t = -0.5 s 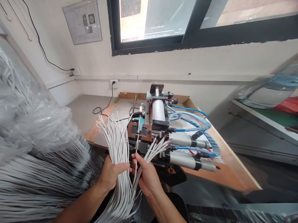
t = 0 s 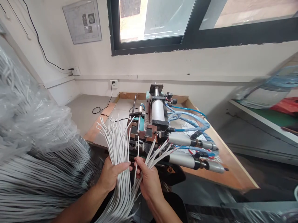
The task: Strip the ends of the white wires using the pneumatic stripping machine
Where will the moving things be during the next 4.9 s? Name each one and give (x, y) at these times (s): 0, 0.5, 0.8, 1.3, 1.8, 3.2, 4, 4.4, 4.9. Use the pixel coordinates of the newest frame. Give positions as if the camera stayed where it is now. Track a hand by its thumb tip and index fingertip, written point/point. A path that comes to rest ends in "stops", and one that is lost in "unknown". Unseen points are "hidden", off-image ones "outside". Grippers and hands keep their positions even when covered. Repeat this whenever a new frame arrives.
large bundle of white wires: (120, 162) (120, 163) (119, 164) (119, 165) (119, 164) (121, 152) (122, 159) (120, 161) (120, 163)
small bunch of stripped white wires: (149, 165) (144, 161) (150, 171) (148, 169) (150, 171) (149, 158) (146, 160) (149, 168) (144, 164)
left hand: (130, 164)/(129, 160) (131, 166)/(131, 158) (128, 168)/(127, 165) (129, 169)/(127, 165) (128, 166)/(127, 163) (130, 154)/(128, 149) (131, 164)/(131, 160) (130, 165)/(129, 164) (131, 167)/(132, 162)
right hand: (138, 156)/(137, 160) (132, 155)/(131, 159) (136, 163)/(136, 166) (135, 164)/(131, 165) (138, 162)/(136, 165) (137, 151)/(135, 152) (135, 154)/(133, 159) (138, 160)/(136, 163) (132, 159)/(131, 163)

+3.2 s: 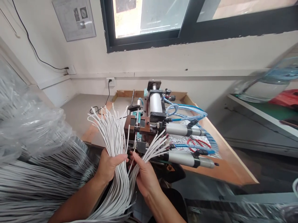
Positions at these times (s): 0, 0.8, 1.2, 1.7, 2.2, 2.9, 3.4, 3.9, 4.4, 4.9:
large bundle of white wires: (117, 154) (118, 161) (117, 163) (116, 165) (115, 162) (116, 163) (115, 162) (117, 163) (114, 161) (115, 164)
small bunch of stripped white wires: (146, 159) (143, 161) (146, 169) (141, 165) (146, 161) (147, 164) (145, 160) (145, 166) (144, 159) (145, 166)
left hand: (127, 156)/(125, 151) (128, 166)/(128, 161) (127, 167)/(126, 165) (128, 169)/(128, 163) (124, 164)/(124, 161) (125, 166)/(125, 163) (125, 163)/(123, 160) (127, 166)/(125, 163) (124, 162)/(121, 160) (125, 165)/(123, 162)
right hand: (134, 152)/(132, 153) (132, 155)/(130, 160) (135, 161)/(133, 164) (129, 161)/(128, 164) (135, 153)/(133, 156) (134, 157)/(134, 159) (133, 152)/(134, 157) (133, 159)/(133, 159) (132, 153)/(133, 157) (134, 159)/(134, 162)

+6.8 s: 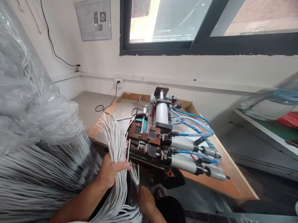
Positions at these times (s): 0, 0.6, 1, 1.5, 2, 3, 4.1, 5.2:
large bundle of white wires: (119, 161) (122, 155) (124, 153) (125, 158) (124, 157) (124, 158) stops
small bunch of stripped white wires: hidden (140, 158) (141, 157) (146, 160) (146, 160) (153, 161) (149, 159) (152, 165)
left hand: (130, 165)/(127, 160) (131, 156)/(129, 153) (132, 153)/(130, 149) (136, 161)/(134, 159) (133, 159)/(131, 153) (134, 161)/(132, 156) (134, 164)/(132, 158) (131, 163)/(128, 159)
right hand: (133, 185)/(134, 187) (139, 160)/(137, 167) (141, 156)/(140, 162) (141, 155)/(137, 160) (145, 152)/(141, 157) (140, 153)/(139, 159) (138, 155)/(135, 158) (139, 158)/(140, 166)

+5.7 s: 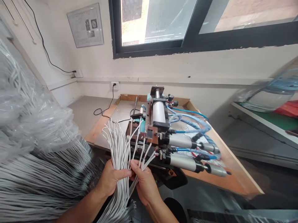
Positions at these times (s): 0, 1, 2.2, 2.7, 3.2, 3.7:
small bunch of stripped white wires: (143, 167) (149, 171) (149, 164) (146, 166) (149, 162) (144, 163)
left hand: (132, 173)/(132, 166) (129, 169)/(127, 166) (127, 163)/(125, 160) (131, 169)/(129, 166) (126, 163)/(124, 158) (129, 172)/(130, 165)
right hand: (132, 160)/(131, 164) (137, 163)/(134, 168) (137, 156)/(137, 162) (132, 161)/(129, 163) (138, 154)/(134, 157) (134, 158)/(133, 163)

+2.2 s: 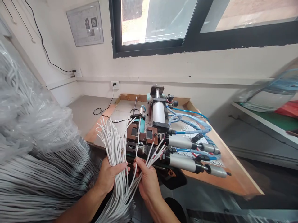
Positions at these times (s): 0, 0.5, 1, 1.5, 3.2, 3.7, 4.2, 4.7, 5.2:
large bundle of white wires: (117, 163) (119, 165) (116, 163) (118, 167) (113, 167) (119, 165) (118, 158) (119, 159) (118, 155)
small bunch of stripped white wires: (149, 164) (146, 167) (148, 163) (144, 164) (140, 186) hidden hidden hidden hidden
small bunch of stripped white wires: hidden hidden hidden hidden hidden (135, 161) (138, 157) (148, 164) (150, 163)
left hand: (127, 164)/(125, 160) (130, 170)/(129, 166) (125, 164)/(124, 159) (129, 172)/(129, 165) (125, 169)/(122, 165) (130, 168)/(128, 164) (127, 158)/(125, 156) (130, 162)/(128, 158) (127, 155)/(126, 152)
right hand: (136, 157)/(136, 163) (132, 162)/(129, 163) (137, 154)/(133, 158) (133, 159)/(132, 163) (134, 188)/(137, 199) (133, 162)/(129, 163) (138, 153)/(135, 157) (135, 156)/(132, 158) (138, 155)/(138, 158)

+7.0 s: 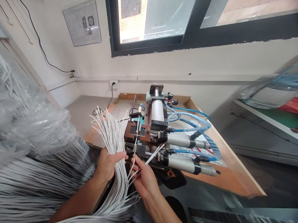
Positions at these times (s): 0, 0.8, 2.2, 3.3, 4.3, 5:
large bundle of white wires: (117, 152) (116, 159) (117, 160) (116, 160) (120, 163) (116, 162)
small bunch of stripped white wires: (147, 162) (149, 173) (145, 166) (142, 171) (143, 164) (144, 161)
left hand: (127, 153)/(124, 148) (127, 159)/(125, 156) (127, 161)/(126, 156) (126, 161)/(123, 157) (130, 166)/(131, 160) (126, 162)/(124, 157)
right hand: (135, 155)/(135, 158) (133, 167)/(132, 170) (134, 161)/(132, 164) (127, 167)/(125, 170) (133, 158)/(131, 162) (134, 153)/(134, 156)

